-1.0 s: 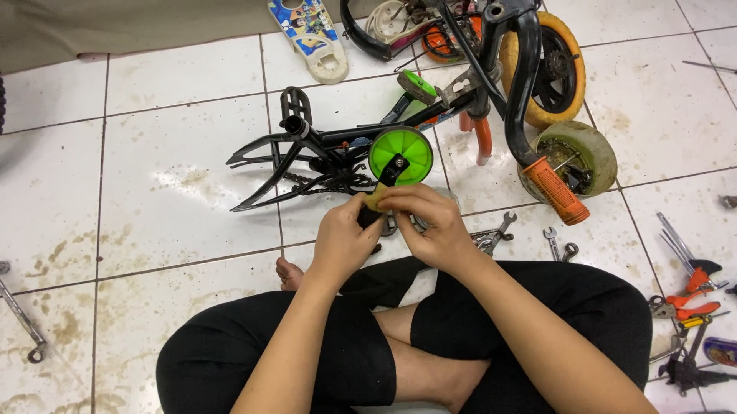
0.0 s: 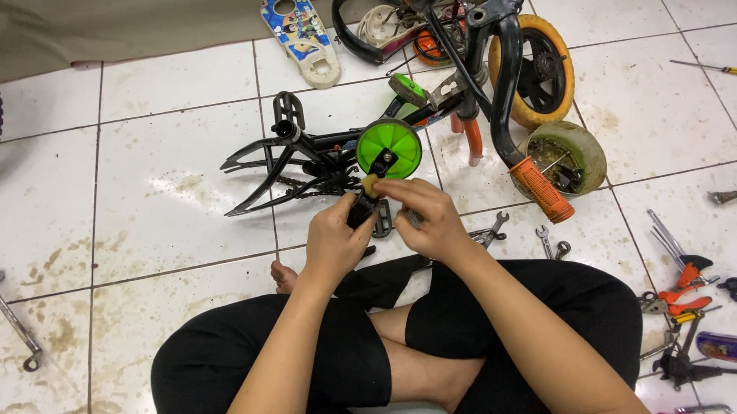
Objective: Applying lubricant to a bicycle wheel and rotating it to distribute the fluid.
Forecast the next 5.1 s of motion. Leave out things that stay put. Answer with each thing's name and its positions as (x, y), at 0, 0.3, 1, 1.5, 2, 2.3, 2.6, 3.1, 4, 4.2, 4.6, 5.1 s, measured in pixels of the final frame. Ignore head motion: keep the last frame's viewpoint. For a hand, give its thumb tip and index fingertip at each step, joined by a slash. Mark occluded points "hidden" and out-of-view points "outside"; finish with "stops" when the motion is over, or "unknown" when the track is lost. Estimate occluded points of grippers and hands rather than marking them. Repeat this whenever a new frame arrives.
green training wheel with black bracket: (385, 160) (389, 164) (386, 168) (383, 166) (382, 166) (390, 170) (387, 174) (384, 179) (379, 182) (379, 182) (368, 190) (357, 235)
small yellow sponge: (371, 185) (378, 185) (370, 199) (364, 205) (360, 215) (379, 185) (368, 197) (374, 209) (376, 243) (412, 190) hidden hidden
left hand: (374, 207)/(362, 219) (378, 211)/(365, 221) (366, 219)/(360, 224) (368, 215)/(360, 219) (367, 219)/(360, 220) (372, 219)/(367, 222) (382, 219)/(377, 217) (329, 186)/(392, 208) (325, 186)/(385, 199) (320, 198)/(394, 210) (408, 246)/(400, 211) (443, 257)/(404, 230)
right hand: (402, 207)/(376, 187) (391, 200)/(381, 181) (383, 208)/(375, 204) (381, 210)/(369, 207) (373, 214)/(362, 211) (392, 191)/(381, 186) (385, 201)/(375, 197) (389, 208)/(381, 198) (387, 245)/(381, 243) (427, 187)/(413, 182) (401, 214)/(400, 211) (404, 211)/(395, 213)

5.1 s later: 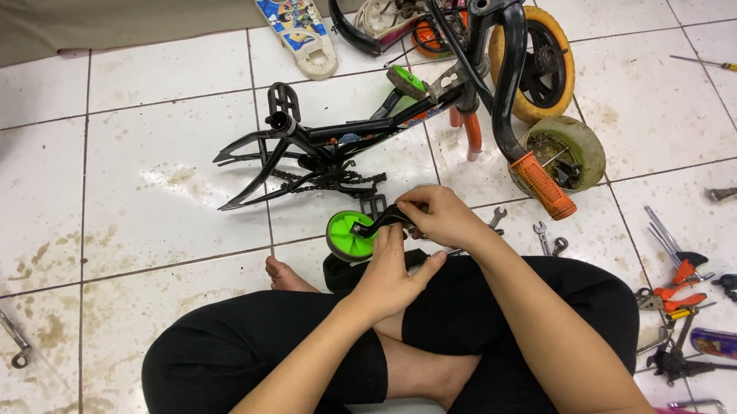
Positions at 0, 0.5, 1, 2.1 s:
green training wheel with black bracket: (358, 231) (360, 274) (321, 238) (313, 232)
small yellow sponge: hidden hidden (384, 195) (373, 216)
left hand: (445, 256)/(406, 228) (388, 255)/(391, 228) (376, 220)/(373, 206) (368, 220)/(367, 209)
right hand: (407, 208)/(397, 210) (398, 221)/(387, 222) (390, 203)/(391, 185) (369, 220)/(366, 214)

